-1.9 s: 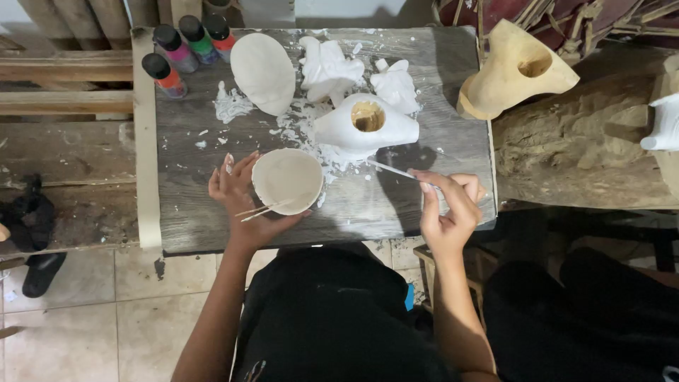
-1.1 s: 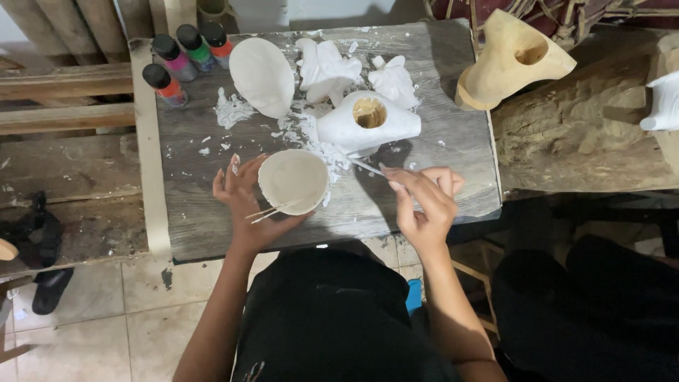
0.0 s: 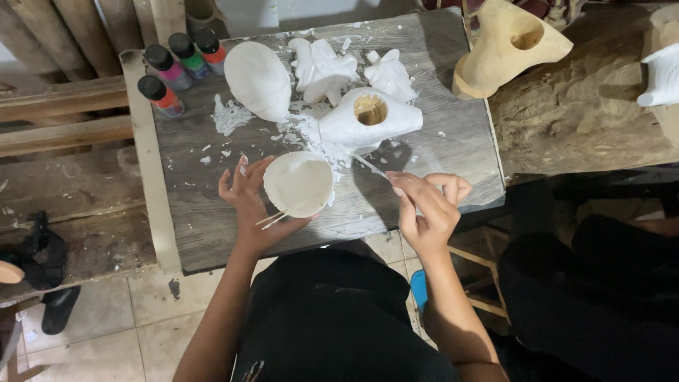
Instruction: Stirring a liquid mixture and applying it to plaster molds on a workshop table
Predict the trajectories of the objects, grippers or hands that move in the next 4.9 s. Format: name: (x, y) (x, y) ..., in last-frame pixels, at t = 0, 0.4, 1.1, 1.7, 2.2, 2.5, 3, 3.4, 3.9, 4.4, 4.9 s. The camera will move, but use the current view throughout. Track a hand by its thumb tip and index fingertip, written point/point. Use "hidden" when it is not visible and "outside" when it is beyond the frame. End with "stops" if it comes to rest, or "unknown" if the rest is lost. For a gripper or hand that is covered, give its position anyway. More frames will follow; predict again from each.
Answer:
white plastic cup of mixture: (298, 185) (305, 191) (348, 206) (341, 194) (342, 193) (342, 193) (366, 200) (367, 195) (344, 186) (336, 189) (329, 191)
thin paintbrush: (379, 172) (392, 197) (389, 190) (443, 154) (454, 150) (446, 154) (386, 185) (397, 186) (452, 151) (428, 153) (428, 158)
left hand: (318, 219)/(264, 161) (318, 223)/(249, 161) (355, 236)/(290, 179) (354, 225)/(318, 181) (358, 225)/(317, 183) (358, 224)/(316, 185) (374, 212)/(330, 207) (383, 220)/(307, 188) (358, 213)/(313, 170) (349, 217)/(278, 177) (341, 218)/(270, 179)
right hand: (398, 185)/(386, 182) (438, 210)/(423, 208) (418, 192)/(407, 190) (476, 159)/(465, 159) (492, 160)/(481, 159) (477, 161)/(466, 159) (396, 193)/(384, 192) (423, 190)/(414, 187) (490, 155)/(479, 155) (457, 160)/(446, 156) (460, 166)/(449, 162)

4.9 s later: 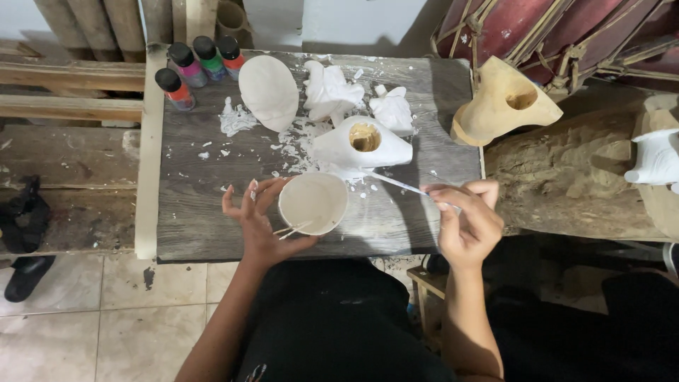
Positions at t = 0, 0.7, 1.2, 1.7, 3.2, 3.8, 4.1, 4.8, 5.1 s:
white plastic cup of mixture: (313, 204) (311, 206) (307, 207) (312, 207) (281, 190) (284, 191) (285, 191) (281, 187) (280, 186)
thin paintbrush: (408, 188) (428, 190) (449, 187) (426, 202) (378, 195) (370, 194) (363, 196) (331, 185) (325, 185)
left hand: (321, 233)/(258, 181) (316, 234)/(258, 178) (311, 244)/(280, 187) (315, 240)/(268, 181) (295, 220)/(212, 169) (295, 222)/(238, 165) (294, 224)/(259, 173) (289, 222)/(249, 165) (283, 223)/(246, 167)
right hand: (437, 200)/(427, 195) (461, 203)/(452, 201) (480, 199)/(472, 196) (465, 214)/(458, 213) (392, 209)/(385, 206) (397, 224)/(385, 218) (388, 223)/(377, 216) (358, 215)/(347, 209) (348, 218)/(338, 211)

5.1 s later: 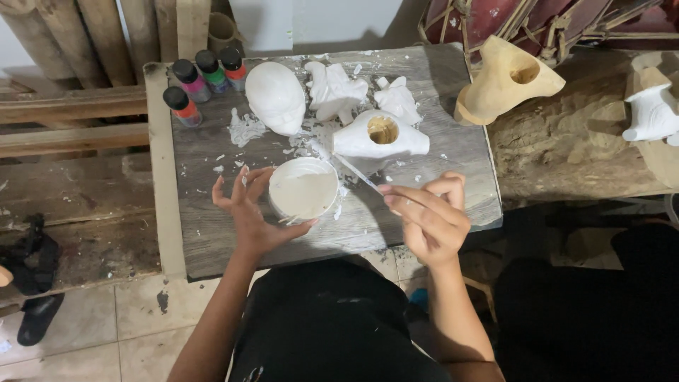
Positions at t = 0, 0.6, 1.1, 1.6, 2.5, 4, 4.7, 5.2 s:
white plastic cup of mixture: (303, 189) (313, 207) (335, 212) (335, 202) (323, 190) (318, 192) (316, 192) (312, 193)
thin paintbrush: (365, 179) (343, 208) (345, 216) (452, 184) (462, 173) (423, 177) (432, 176) (429, 178)
left hand: (311, 224)/(268, 175) (316, 241)/(269, 177) (344, 245)/(307, 185) (343, 231)/(295, 176) (338, 218)/(269, 178) (337, 217)/(287, 185) (337, 218)/(289, 187) (335, 217)/(288, 192)
right hand: (394, 207)/(381, 203) (363, 217)/(351, 213) (369, 219)/(358, 214) (493, 194)/(485, 192) (505, 187)/(492, 185) (448, 183)/(437, 185) (460, 186)/(445, 184) (458, 183)/(442, 183)

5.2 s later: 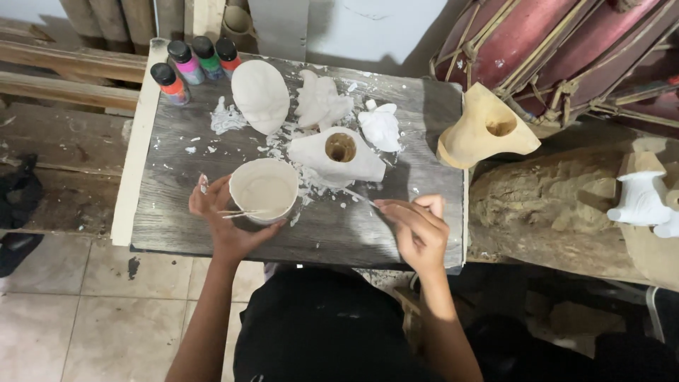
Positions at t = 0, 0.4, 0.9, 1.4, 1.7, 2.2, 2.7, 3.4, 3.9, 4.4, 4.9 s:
white plastic cup of mixture: (264, 190) (262, 191) (253, 171) (243, 166) (243, 163) (245, 163) (253, 169) stops
thin paintbrush: (367, 201) (372, 197) (356, 196) (334, 191) (317, 180) (298, 175) (285, 169) (289, 171) (287, 168) (295, 177) (323, 193)
left hand: (284, 220)/(237, 183) (285, 223)/(241, 190) (282, 198)/(226, 168) (266, 205)/(222, 152) (259, 196)/(180, 125) (246, 195)/(205, 116) (236, 198)/(220, 126) (227, 195)/(217, 122) (226, 199)/(216, 127) (227, 202)/(215, 128) (223, 200)/(210, 128)
right hand: (393, 212)/(380, 209) (404, 208)/(389, 207) (380, 206)/(372, 205) (349, 202)/(339, 201) (335, 202)/(325, 199) (307, 202)/(298, 198) (283, 204)/(280, 195) (287, 213)/(283, 201) (286, 203)/(286, 192) (297, 214)/(292, 205) (335, 219)/(323, 216)

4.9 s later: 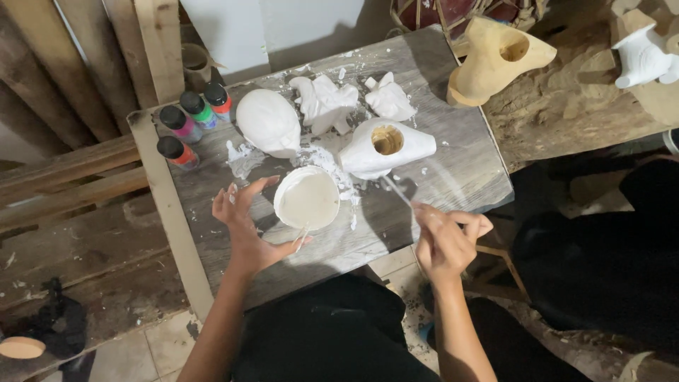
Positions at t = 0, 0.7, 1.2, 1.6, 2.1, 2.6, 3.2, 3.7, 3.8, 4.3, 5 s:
thin paintbrush: (400, 194) (428, 188) (361, 201) hidden hidden hidden hidden hidden hidden hidden hidden
white-coated torso figure: (385, 149) (385, 149) (385, 149) (385, 149) (385, 149) (375, 146) (377, 153) (393, 133) (401, 127) (447, 97) (434, 90)
left hand: (300, 243)/(262, 184) (308, 236)/(262, 182) (333, 246)/(251, 193) (308, 261)/(257, 250) (395, 218)/(370, 193) (396, 182)/(354, 169) (387, 174)/(354, 165) (406, 164)/(388, 156) (412, 156)/(390, 133) (442, 167)/(433, 123) (438, 160)/(427, 124)
right hand: (425, 213)/(411, 216) (454, 198)/(449, 194) (378, 207)/(373, 205) (480, 165)/(473, 159) (404, 171)/(411, 155) (396, 164)/(400, 149) (409, 164)/(398, 144) (435, 155)/(435, 124) (443, 154)/(447, 122) (458, 163)/(457, 112) (443, 163)/(446, 103)

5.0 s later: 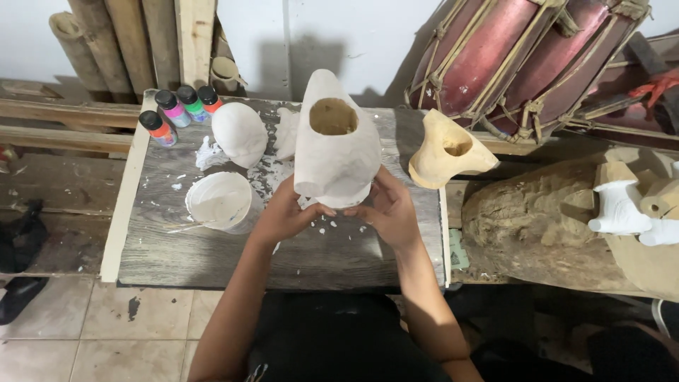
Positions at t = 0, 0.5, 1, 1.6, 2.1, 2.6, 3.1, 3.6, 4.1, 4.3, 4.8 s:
white-coated torso figure: (335, 143) (354, 123) (341, 108) (342, 124) (329, 135) (323, 125) (333, 128) (358, 142) (404, 190) (419, 204) (417, 190)
left hand: (335, 209)/(335, 173) (330, 184)/(316, 154) (304, 167)/(311, 137) (304, 172)/(314, 146) (312, 188)/(305, 169) (316, 176)/(299, 159) (319, 184)/(302, 162) (322, 192)/(315, 167) (350, 217)/(352, 187) (344, 228)/(348, 202) (328, 225)/(335, 209)
right hand: (341, 214)/(357, 163) (339, 191)/(365, 156) (326, 182)/(358, 155) (323, 186)/(364, 167) (314, 192)/(349, 166) (321, 175)/(344, 160) (321, 183)/(347, 164) (330, 197)/(368, 178) (354, 220)/(432, 219) (372, 225)/(447, 234) (377, 210)/(447, 226)

